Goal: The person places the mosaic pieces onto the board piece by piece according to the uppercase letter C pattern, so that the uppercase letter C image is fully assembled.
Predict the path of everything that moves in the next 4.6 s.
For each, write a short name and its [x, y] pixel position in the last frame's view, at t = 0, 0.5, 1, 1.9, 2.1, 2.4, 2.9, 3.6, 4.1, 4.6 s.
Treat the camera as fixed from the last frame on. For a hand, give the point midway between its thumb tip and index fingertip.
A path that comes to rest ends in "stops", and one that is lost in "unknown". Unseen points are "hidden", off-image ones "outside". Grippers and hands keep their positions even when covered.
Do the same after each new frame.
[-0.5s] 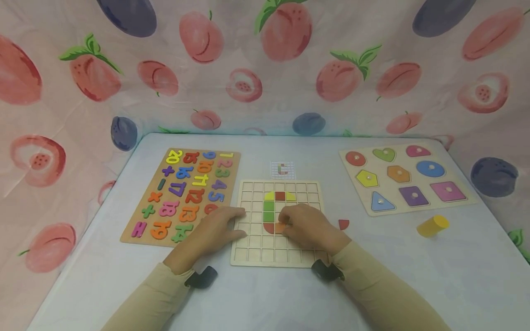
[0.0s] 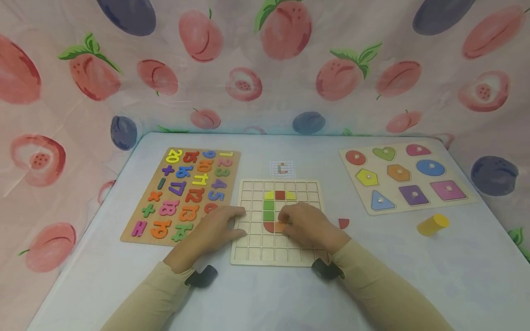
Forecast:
right hand: [283, 225] [281, 226] [284, 221] [325, 213] [333, 213] [339, 216] [342, 219] [340, 221] [337, 221] [335, 218]

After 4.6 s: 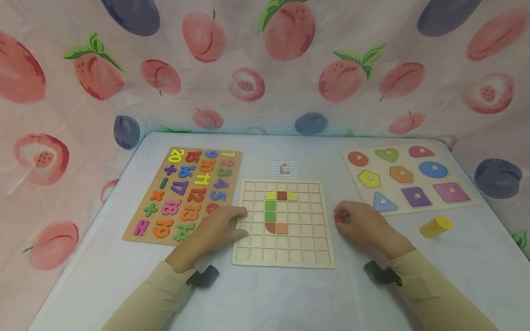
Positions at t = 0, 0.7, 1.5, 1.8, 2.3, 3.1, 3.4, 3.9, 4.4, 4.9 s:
red quarter-circle mosaic tile: [339, 218] [321, 214] [303, 216] [300, 215] [295, 219] [293, 224] stops
right hand: [337, 219] [319, 216] [301, 217] [297, 217] [294, 221] [292, 227] stops

